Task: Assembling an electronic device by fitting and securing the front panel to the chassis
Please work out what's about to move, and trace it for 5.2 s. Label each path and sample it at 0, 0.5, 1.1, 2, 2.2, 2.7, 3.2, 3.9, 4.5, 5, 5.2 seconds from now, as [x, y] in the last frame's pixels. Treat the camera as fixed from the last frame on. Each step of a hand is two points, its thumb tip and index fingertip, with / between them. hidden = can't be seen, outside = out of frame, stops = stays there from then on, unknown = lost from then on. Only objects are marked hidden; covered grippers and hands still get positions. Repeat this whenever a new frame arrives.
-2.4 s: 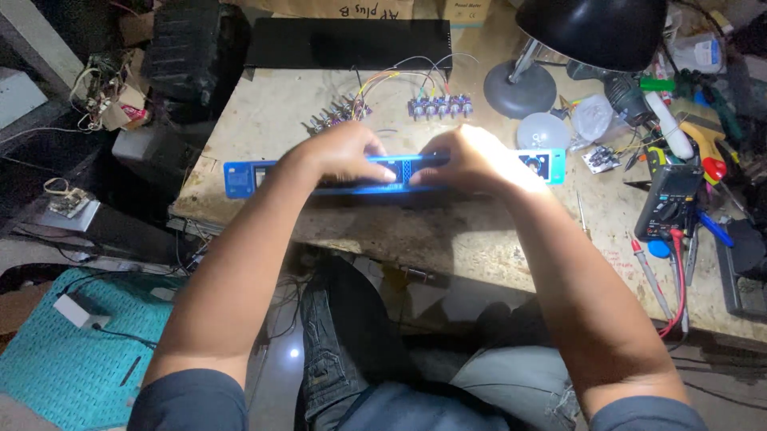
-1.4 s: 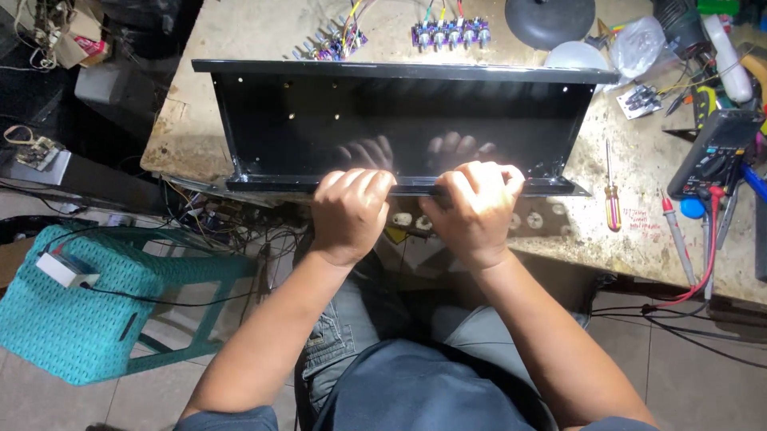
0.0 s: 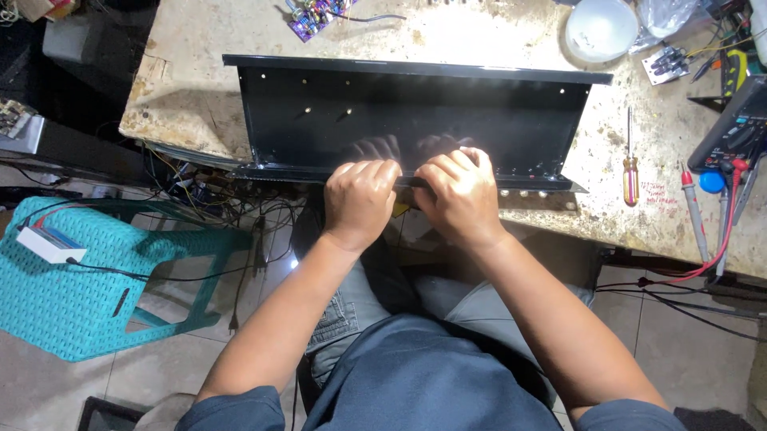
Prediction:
black metal chassis with blue front panel: [411, 125] [412, 133] [412, 158] [408, 151] [409, 148] [406, 161] [406, 165] [400, 166] [380, 153] [390, 156] [394, 158]
left hand: [386, 179]/[392, 177] [398, 189]/[398, 181] [402, 194]/[406, 190] [409, 188]/[415, 181] [410, 185]/[415, 181] [407, 197]/[412, 187] [403, 205]/[405, 196] [396, 218]/[396, 204] [391, 210]/[394, 196] [405, 206]/[411, 192] [403, 207]/[410, 194]
right hand: [419, 187]/[420, 176] [444, 201]/[449, 182] [448, 200]/[448, 192] [523, 211]/[558, 189] [539, 209]/[594, 183] [548, 212]/[596, 185] [544, 211]/[598, 185] [549, 211]/[608, 182] [558, 212]/[607, 183] [555, 224]/[598, 186] [548, 214]/[598, 187]

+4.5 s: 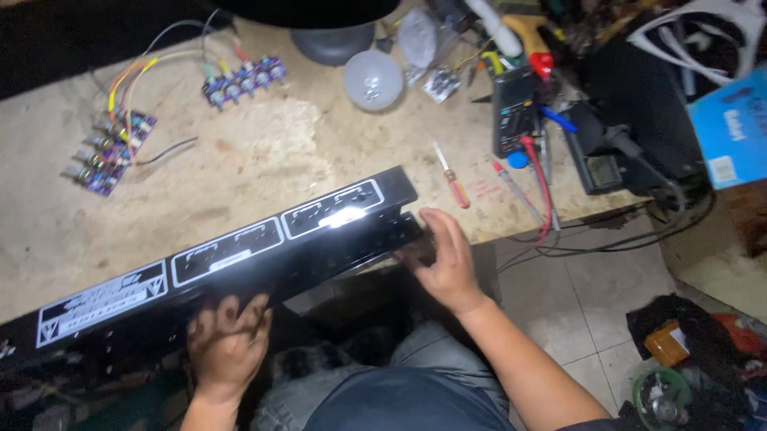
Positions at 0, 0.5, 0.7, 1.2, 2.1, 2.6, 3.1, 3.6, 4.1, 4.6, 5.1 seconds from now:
black metal chassis with blue front panel: [216, 278] [227, 276] [231, 275] [237, 279] [230, 228] [222, 233] stops
left hand: [267, 312]/[265, 296] [271, 307]/[270, 292] [270, 309]/[269, 295] [272, 310]/[268, 304] [257, 281]/[250, 268] [246, 287]/[230, 269] [240, 284]/[225, 270] [241, 283]/[225, 270] [224, 291]/[223, 284] stops
right hand: [399, 253]/[423, 213] [409, 258]/[419, 217] [396, 255]/[419, 218] [399, 254]/[423, 215] [394, 255]/[415, 208] [272, 278]/[268, 251] [268, 275]/[261, 258] [270, 275]/[263, 258] [282, 272]/[267, 267] stops

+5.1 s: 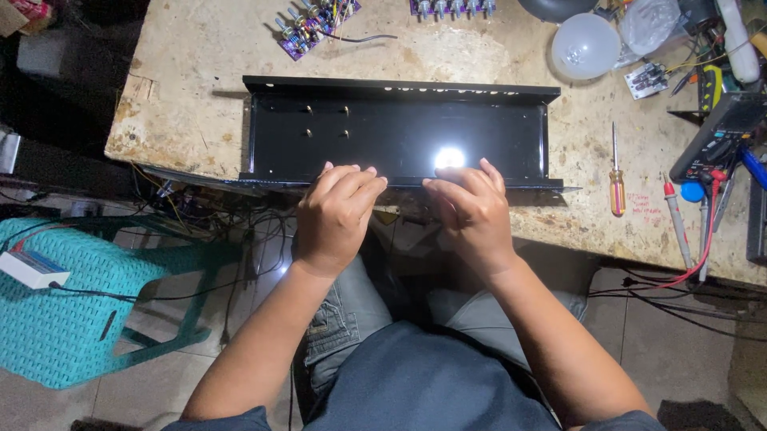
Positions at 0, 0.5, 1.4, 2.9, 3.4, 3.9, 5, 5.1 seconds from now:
black metal chassis with blue front panel: [399, 136] [400, 137] [398, 137] [404, 29] [398, 37] [406, 31] [398, 25] [399, 26]
left hand: [378, 186]/[384, 183] [378, 186]/[384, 183] [395, 203]/[388, 181] [388, 38]/outside [308, 35]/[219, 0] [309, 42]/[232, 9] stops
right hand: [435, 194]/[426, 186] [437, 196]/[426, 185] [420, 193]/[419, 179] [432, 22]/outside [447, 12]/[447, 16] unknown

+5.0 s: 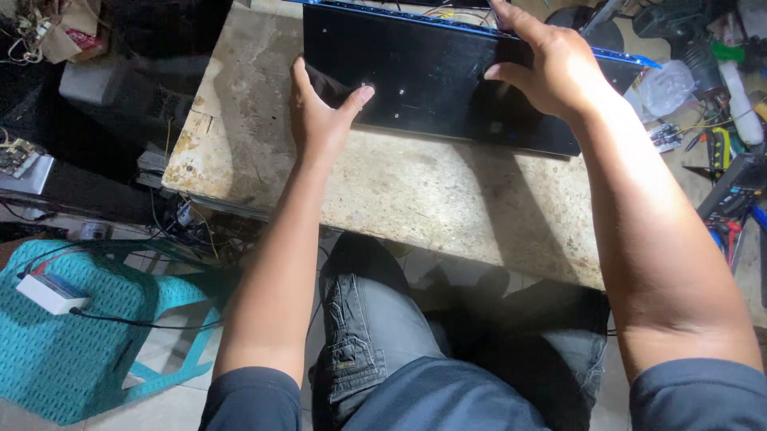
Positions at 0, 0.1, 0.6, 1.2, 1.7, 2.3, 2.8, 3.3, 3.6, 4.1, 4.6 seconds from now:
black metal chassis with blue front panel: [455, 79] [457, 80] [456, 79] [456, 82] [453, 86] [463, 81] [468, 78] [477, 79] [475, 81] [473, 81] [476, 89]
left hand: [367, 88]/[299, 58] [367, 88]/[298, 58] [366, 90]/[298, 57] [365, 91]/[297, 59] [365, 98]/[291, 69] [479, 97]/[492, 29] [482, 84]/[496, 17] [479, 89]/[496, 27] [480, 86]/[491, 27] [480, 88]/[492, 27] [485, 81]/[493, 50]
right hand: [492, 75]/[494, 6] [491, 75]/[488, 20] [487, 75]/[483, 26] [485, 88]/[481, 27] [502, 97]/[489, 43] [513, 86]/[501, 26] [508, 250]/[512, 239] [520, 275]/[527, 264] [516, 282]/[522, 268] [505, 286]/[512, 268] [531, 270]/[538, 255]

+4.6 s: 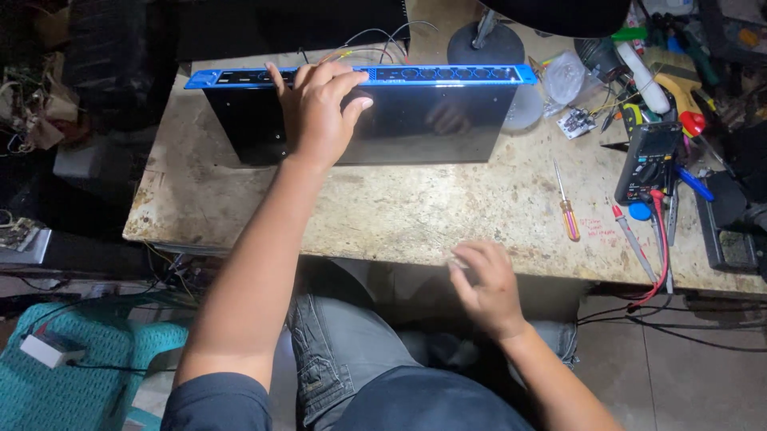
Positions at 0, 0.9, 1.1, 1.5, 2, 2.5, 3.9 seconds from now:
black metal chassis with blue front panel: [362, 115] [360, 125] [360, 127] [362, 128] [372, 189] [374, 183] [375, 181]
left hand: [369, 107]/[365, 81] [361, 130]/[353, 123] [363, 135]/[356, 125] [375, 122]/[369, 101] [384, 235]/[378, 221] [406, 227]/[407, 207] [394, 230]/[393, 209]
right hand: [449, 267]/[451, 252] [467, 242]/[469, 231] [467, 241]/[470, 230] [468, 240]/[469, 233] [499, 251]/[498, 244] [511, 223]/[526, 193] [497, 215]/[504, 193]

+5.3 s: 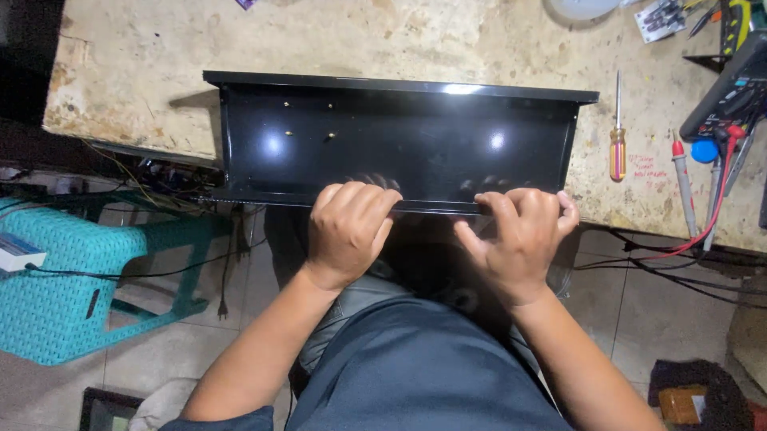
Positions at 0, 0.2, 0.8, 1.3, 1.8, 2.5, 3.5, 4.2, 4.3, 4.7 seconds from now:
black metal chassis with blue front panel: [398, 144] [398, 152] [383, 144] [380, 139] [379, 141] [348, 72] [356, 96] [360, 86] [362, 85] [356, 81]
left hand: [389, 208]/[398, 194] [385, 206]/[398, 203] [372, 202]/[372, 183] [371, 199]/[374, 184] [373, 193]/[374, 178] [367, 131]/[347, 115] [389, 148]/[388, 123] [389, 143]/[387, 123] stops
right hand: [460, 213]/[483, 198] [458, 219]/[479, 207] [455, 216]/[469, 191] [411, 209]/[415, 184] [411, 209]/[418, 193] [390, 126]/[400, 110] [565, 185]/[571, 174] [557, 181]/[561, 174] stops

